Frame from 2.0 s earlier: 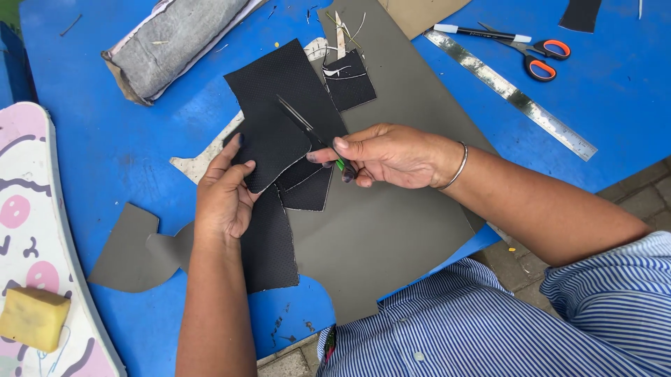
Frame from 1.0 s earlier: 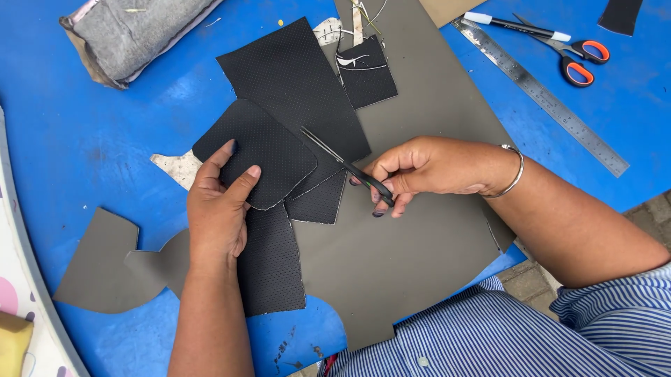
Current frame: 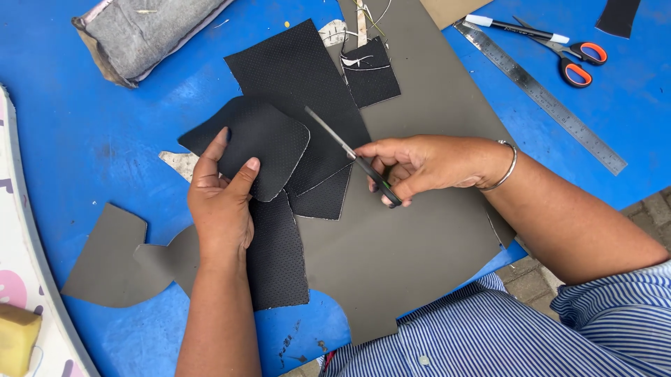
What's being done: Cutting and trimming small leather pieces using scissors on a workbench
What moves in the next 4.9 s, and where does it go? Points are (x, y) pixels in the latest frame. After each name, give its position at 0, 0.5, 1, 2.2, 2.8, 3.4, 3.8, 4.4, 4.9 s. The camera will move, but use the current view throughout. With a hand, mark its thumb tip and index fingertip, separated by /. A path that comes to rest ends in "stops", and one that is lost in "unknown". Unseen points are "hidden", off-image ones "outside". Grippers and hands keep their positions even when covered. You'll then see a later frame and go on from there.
rounded black leather piece: (250, 145) (248, 139) (261, 141) (255, 151) (265, 160) (265, 212) (273, 220) (313, 250) (296, 162)
black and green handled scissors: (355, 157) (347, 158) (346, 153) (312, 143) (320, 138) (339, 178) (335, 173) (313, 152) (363, 97)
left hand: (257, 160)/(223, 130) (267, 169)/(213, 123) (276, 176)/(214, 122) (253, 172)/(202, 126) (245, 169)/(229, 143) (258, 197)/(252, 173) (268, 205)/(264, 182) (312, 234)/(320, 209) (328, 222)/(312, 172)
right hand: (390, 200)/(354, 161) (374, 195)/(344, 161) (369, 189)/(340, 156) (326, 184)/(309, 142) (344, 182)/(321, 140) (380, 209)/(339, 178) (372, 208)/(334, 173) (331, 204)/(306, 156) (333, 144)/(343, 101)

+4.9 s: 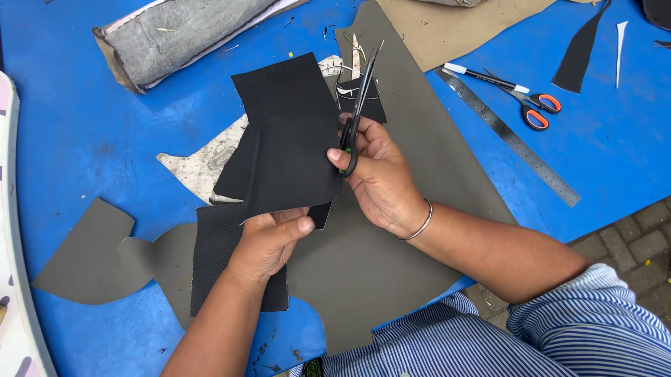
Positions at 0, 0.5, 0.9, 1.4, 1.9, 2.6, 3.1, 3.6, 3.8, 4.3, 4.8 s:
rounded black leather piece: (291, 168) (183, 149) (224, 152) (286, 179) (300, 140) (220, 155) (220, 145) (247, 149) (261, 155) (296, 181) (263, 168)
black and green handled scissors: (356, 115) (313, 167) (308, 168) (318, 145) (375, 96) (326, 121) (288, 181) (302, 163) (308, 155) (331, 120) (309, 152)
left hand: (316, 225)/(305, 179) (227, 162)/(197, 144) (270, 173)/(241, 153) (314, 203)/(298, 174) (200, 213)/(283, 162) (265, 161)/(257, 153) (247, 162)/(245, 163) (281, 175)/(274, 170) (299, 182)/(290, 172) (297, 194)/(296, 170) (302, 193)/(271, 156)
right hand: (327, 153)/(338, 118) (336, 198)/(310, 170) (331, 201)/(307, 171) (330, 178)/(312, 147) (352, 127)/(358, 100) (317, 175)/(320, 125) (299, 223)/(286, 182) (310, 198)/(295, 170) (313, 189)/(299, 162) (322, 170)/(320, 124) (309, 203)/(300, 151)

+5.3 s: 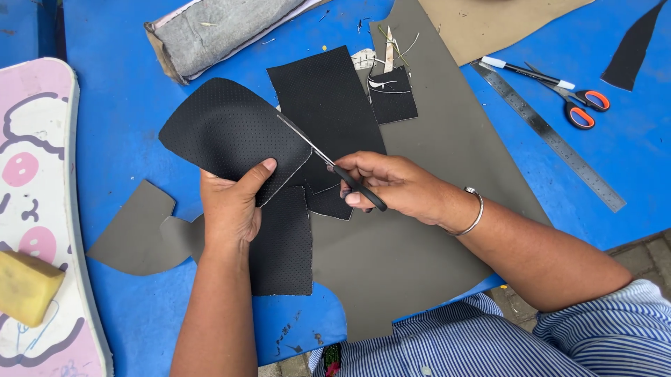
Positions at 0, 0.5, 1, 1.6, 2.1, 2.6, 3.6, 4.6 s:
rounded black leather piece: (233, 136) (232, 133) (280, 148) (353, 201) (337, 174) (318, 160) (269, 143) (313, 161)
black and green handled scissors: (333, 165) (339, 160) (344, 150) (376, 101) (401, 102) (389, 109) (322, 174) (360, 124)
left hand: (277, 156)/(236, 131) (273, 150)/(232, 128) (314, 176)/(279, 139) (360, 241)/(356, 186) (352, 274)/(355, 191) (362, 213)/(344, 171) (298, 161)/(290, 155) (354, 182)/(342, 155)
right hand: (345, 200)/(330, 172) (353, 190)/(335, 167) (355, 179)/(339, 156) (371, 144)/(367, 102) (372, 136)/(384, 105) (358, 148)/(370, 109) (329, 209)/(318, 183) (356, 152)/(350, 131)

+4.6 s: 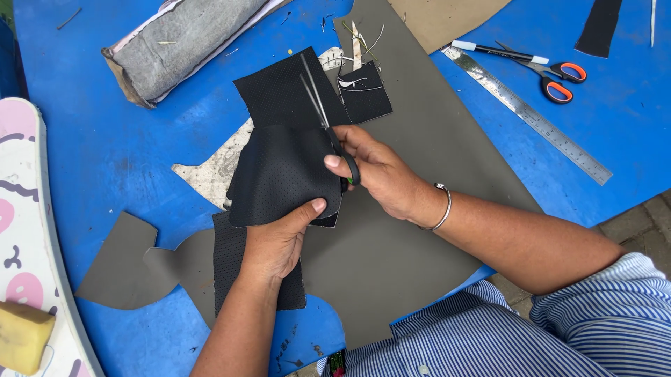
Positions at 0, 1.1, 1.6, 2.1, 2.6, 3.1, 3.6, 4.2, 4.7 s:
rounded black leather piece: (283, 175) (230, 153) (210, 146) (235, 150) (278, 160) (333, 193) (329, 144) (304, 141) (279, 173)
black and green handled scissors: (328, 129) (304, 171) (316, 173) (315, 168) (323, 149) (342, 106) (371, 99) (369, 104) (346, 116)
left hand: (328, 190)/(312, 165) (261, 175)/(217, 147) (262, 180)/(235, 159) (276, 185)/(248, 157) (310, 200)/(290, 164) (340, 242)/(339, 198) (269, 251)/(291, 144) (291, 239)/(311, 157) (325, 198)/(316, 189)
right hand: (327, 159)/(320, 137) (316, 219)/(299, 175) (336, 206)/(317, 177) (333, 200)/(314, 173) (337, 178)/(323, 158) (340, 142)/(335, 112) (347, 127)/(353, 107) (345, 130)/(351, 106) (325, 165)/(335, 118)

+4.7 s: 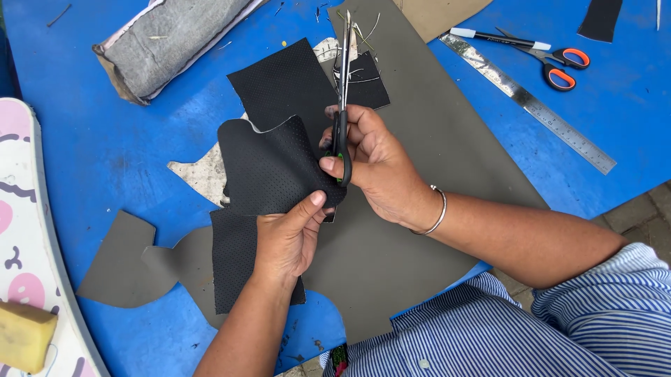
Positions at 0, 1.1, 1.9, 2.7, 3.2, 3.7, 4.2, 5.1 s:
rounded black leather piece: (275, 170) (246, 154) (279, 172) (204, 162) (210, 163) (276, 171) (323, 198) (215, 164)
black and green handled scissors: (342, 110) (298, 170) (325, 124) (296, 183) (299, 183) (313, 147) (348, 92) (297, 182)
left hand: (322, 194)/(313, 185) (278, 174)/(271, 176) (307, 186)/(296, 166) (251, 172)/(230, 166) (246, 172)/(225, 165) (307, 202)/(293, 184) (323, 254)/(323, 223) (245, 167)/(247, 169)
right hand: (321, 161)/(330, 113) (309, 207)/(295, 182) (312, 177)/(315, 121) (314, 215)/(294, 191) (315, 214)/(295, 197) (329, 173)/(313, 163) (338, 137)/(336, 102) (310, 222)/(294, 186)

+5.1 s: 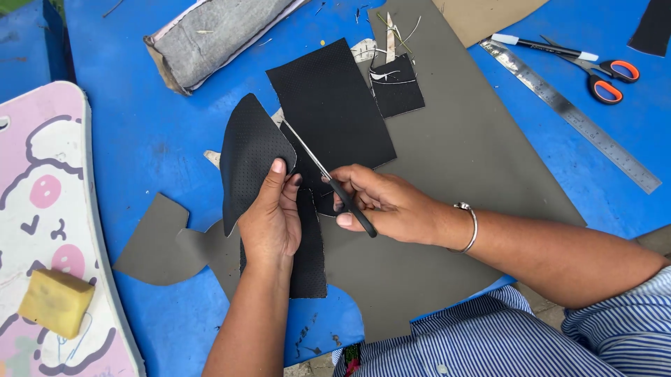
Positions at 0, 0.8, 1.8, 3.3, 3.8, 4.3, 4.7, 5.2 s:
rounded black leather piece: (253, 157) (311, 168) (242, 147) (321, 174) (341, 189) (259, 158) (285, 157) (316, 172)
black and green handled scissors: (330, 179) (350, 138) (335, 173) (403, 100) (394, 112) (333, 173) (333, 173) (360, 127)
left hand: (280, 162)/(281, 164) (350, 189)/(340, 178) (281, 169)/(257, 152) (355, 260)/(346, 196) (370, 233)/(356, 176) (281, 167)/(269, 155) (313, 173)/(304, 164) (342, 186)/(332, 168)
right hand: (340, 220)/(326, 183) (357, 172)/(344, 150) (351, 205)/(332, 182) (373, 141)/(387, 104) (361, 159)/(378, 111) (339, 213)/(326, 175) (341, 213)/(329, 181) (361, 160)/(351, 136)

